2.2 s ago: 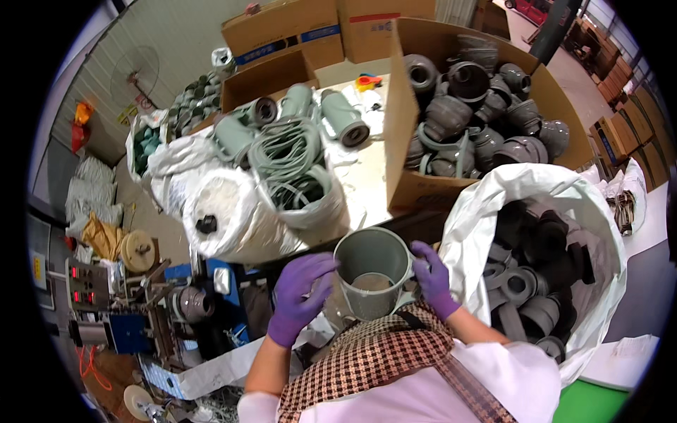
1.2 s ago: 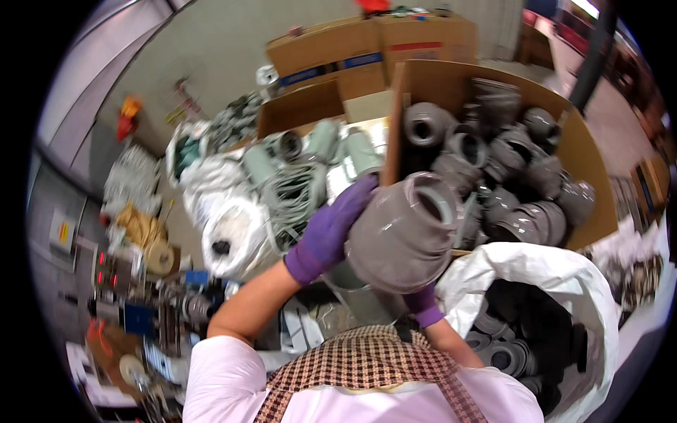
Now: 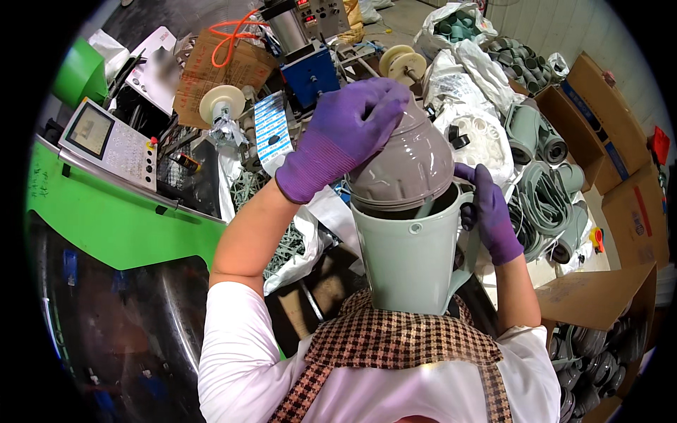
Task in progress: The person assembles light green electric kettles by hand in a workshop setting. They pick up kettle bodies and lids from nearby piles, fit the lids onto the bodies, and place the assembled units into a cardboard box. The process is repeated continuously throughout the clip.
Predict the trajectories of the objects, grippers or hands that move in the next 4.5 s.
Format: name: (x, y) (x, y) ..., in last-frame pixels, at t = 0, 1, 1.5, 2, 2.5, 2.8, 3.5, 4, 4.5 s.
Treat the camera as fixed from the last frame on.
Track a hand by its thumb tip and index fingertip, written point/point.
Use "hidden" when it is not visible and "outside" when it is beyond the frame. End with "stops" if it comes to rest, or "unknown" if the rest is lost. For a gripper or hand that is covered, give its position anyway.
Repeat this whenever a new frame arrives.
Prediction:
light green kettle body: (407, 254) (478, 259) (412, 274) (319, 281) (289, 263) (288, 267) (255, 237) (295, 241) (323, 240)
gray domed kettle lid: (402, 164) (477, 193) (386, 210) (271, 222) (232, 224) (219, 245) (224, 303) (271, 316) (286, 311)
small blue and white sticker: hidden hidden hidden hidden hidden hidden (307, 166) (317, 188) (367, 196)
left hand: (399, 104)/(394, 95) (482, 155)/(474, 134) (375, 162)/(381, 156) (238, 199)/(262, 172) (217, 206)/(216, 210) (204, 244)/(207, 223) (215, 307)/(203, 283) (247, 304)/(246, 286) (276, 300)/(269, 277)
right hand: (480, 166)/(450, 173) (488, 135)/(460, 119) (392, 171)/(378, 146) (285, 184)/(276, 176) (286, 152)/(286, 120) (290, 156)/(285, 141) (311, 157)/(302, 157) (323, 188)/(317, 182) (360, 198)/(383, 161)

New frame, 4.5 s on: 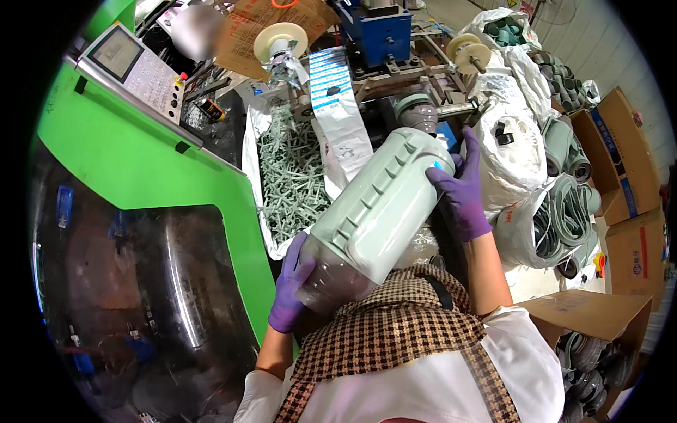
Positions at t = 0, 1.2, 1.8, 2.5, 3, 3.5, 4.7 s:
light green kettle body: (385, 203) (404, 139) (398, 110) (408, 107) (420, 103) stops
gray domed kettle lid: (333, 277) (400, 188) (408, 125) (417, 123) (427, 121) stops
light green kettle with gray top: (417, 114) (480, 236) (516, 194) (534, 202) (495, 228) (448, 189) (552, 197)
left hand: (315, 265)/(307, 237) (411, 192)/(403, 168) (437, 139)/(436, 119) (501, 123)/(499, 111) (506, 142)/(507, 133) (466, 85)/(479, 98) (571, 114)/(568, 120)
right hand: (432, 166)/(456, 135) (509, 258)/(506, 243) (550, 214)/(544, 195) (555, 126)/(551, 130) (516, 148)/(511, 141) (543, 221)/(549, 207) (594, 153)/(586, 142)

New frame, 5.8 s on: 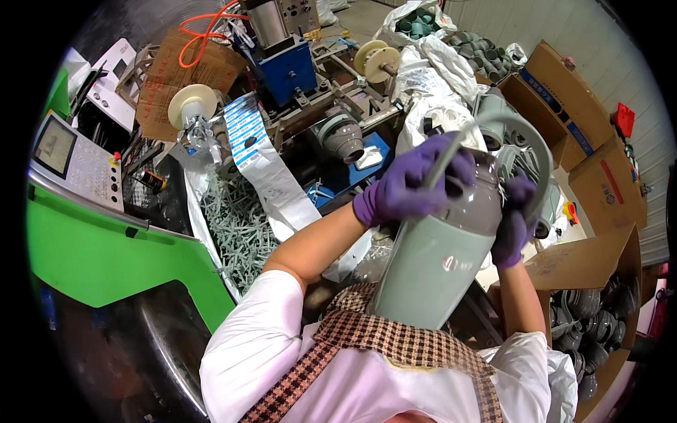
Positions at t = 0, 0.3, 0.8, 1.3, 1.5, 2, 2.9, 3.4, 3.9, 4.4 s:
light green kettle with gray top: (439, 249) (486, 285) (442, 264) (454, 240) (481, 259) (458, 272) (524, 199) (561, 185) (549, 171) hidden
light green arched carry handle: (513, 119) (575, 196) (444, 311) (470, 267) (509, 274) (472, 277) (553, 236) (573, 189) hidden hidden
dark gray round kettle base: hidden hidden hidden hidden outside (568, 291) (575, 243) (543, 212) (538, 225) hidden
green sliding machine door: (122, 301) (122, 301) (122, 301) (122, 301) (122, 301) (122, 301) (122, 301) (122, 301) (122, 301) (143, 418)
left hand: (447, 193)/(449, 193) (484, 230)/(509, 200) (505, 213)/(511, 221) (506, 185)/(521, 185) (487, 193)/(501, 168) (403, 250)/(413, 222) (519, 159)/(511, 135) (484, 232)/(486, 221) (195, 256)/(179, 253) (108, 183)/(107, 184)
right hand: (508, 206)/(513, 180) (524, 283)/(545, 261) (523, 392)/(533, 383) outside outside (556, 313)/(567, 291) (556, 241)/(544, 226) (552, 213)/(552, 221) (504, 251)/(502, 248) (394, 227)/(388, 224)

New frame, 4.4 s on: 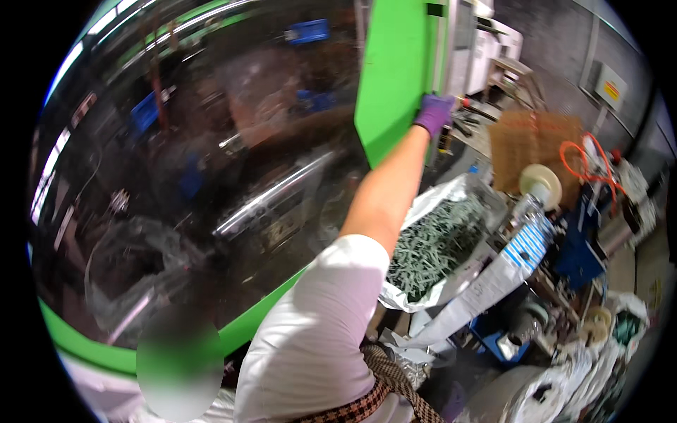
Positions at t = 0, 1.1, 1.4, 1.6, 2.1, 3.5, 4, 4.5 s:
green sliding machine door: (243, 159) (95, 272) (105, 321) (108, 335) (201, 151) (366, 195) stops
light green kettle body: hidden (197, 116) (197, 116) (200, 115) (370, 204) (399, 376) outside outside
light green plastic sprue: hidden hidden hidden (234, 97) (379, 206) (385, 377) (453, 206) hidden
left hand: (456, 112)/(454, 111) (192, 246)/(200, 250) (167, 315)/(179, 315) (162, 353)/(177, 354) (260, 217)/(270, 226) (390, 376)/(399, 372) (435, 247)/(441, 239) unknown
right hand: (454, 392)/(455, 385) (207, 106)/(215, 99) (210, 96)/(212, 96) (219, 108)/(221, 109) (379, 244)/(379, 236) (425, 392)/(448, 382) outside outside

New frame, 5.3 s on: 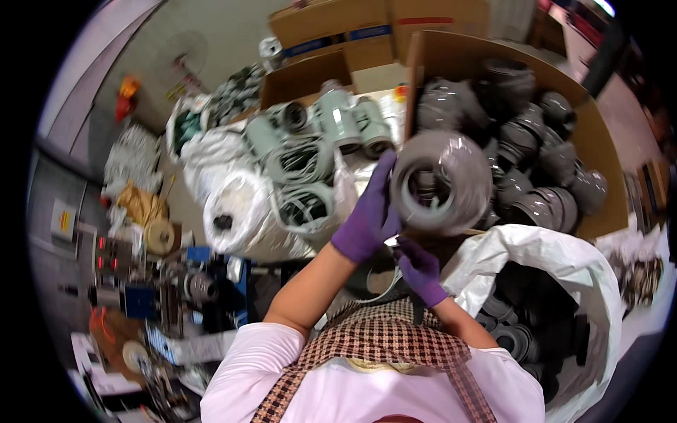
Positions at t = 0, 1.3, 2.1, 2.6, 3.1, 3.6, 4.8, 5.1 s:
light green kettle body: (372, 277) (237, 356) (240, 339) (246, 353) (240, 378) (249, 402) (239, 409) (214, 401)
gray domed kettle lid: (441, 183) (159, 353) (166, 332) (187, 352) (193, 377) (201, 399) outside outside
left hand: (412, 208)/(400, 162) (147, 332)/(155, 334) (149, 326)/(148, 320) (176, 338)/(171, 330) (180, 361)/(176, 353) (183, 393)/(185, 384) outside outside
right hand: (397, 255)/(401, 242) (191, 294)/(200, 299) (196, 288)/(201, 295) (205, 306)/(206, 311) (185, 361)/(174, 359) (177, 376)/(198, 388) (185, 345)/(182, 345) (173, 347)/(173, 346)

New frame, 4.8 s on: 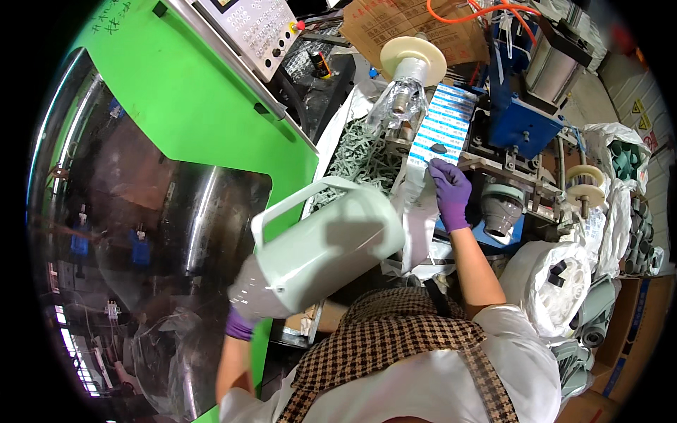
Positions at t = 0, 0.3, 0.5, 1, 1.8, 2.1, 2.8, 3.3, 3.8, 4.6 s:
light green kettle body: (504, 195) (504, 195) (504, 195) (504, 195) (499, 187) (479, 277) (497, 326) (527, 371) (492, 368) (457, 339)
gray domed kettle lid: (500, 216) (500, 216) (500, 216) (500, 216) (493, 209) (470, 334) (513, 374) (579, 373) (558, 329) (524, 296)
light green kettle body: (328, 245) (343, 223) (357, 225) (386, 260) (392, 272) (426, 240) (497, 188) (492, 183) stops
gray domed kettle lid: (256, 291) (298, 305) (303, 305) (313, 314) (348, 329) (388, 295) (495, 205) stops
small blue and white sticker: (432, 164) (442, 194) (422, 197) (457, 257) (425, 246) (461, 222) hidden hidden hidden hidden
left hand: (269, 288)/(259, 258) (271, 285)/(286, 264) (268, 281)/(284, 257) (281, 283)/(317, 270) (337, 321)/(349, 311) (388, 299)/(378, 269) (489, 215)/(503, 200) (504, 348)/(513, 329) (586, 314)/(603, 304) (548, 257)/(552, 272)
right hand: (435, 173)/(435, 166) (452, 198)/(450, 188) (434, 204)/(435, 191) (451, 264)/(480, 256) (493, 225)/(518, 218) (484, 336)/(482, 322) (516, 377)/(526, 361) (595, 375)/(599, 361) (591, 344)/(590, 325) (572, 326)/(568, 295)

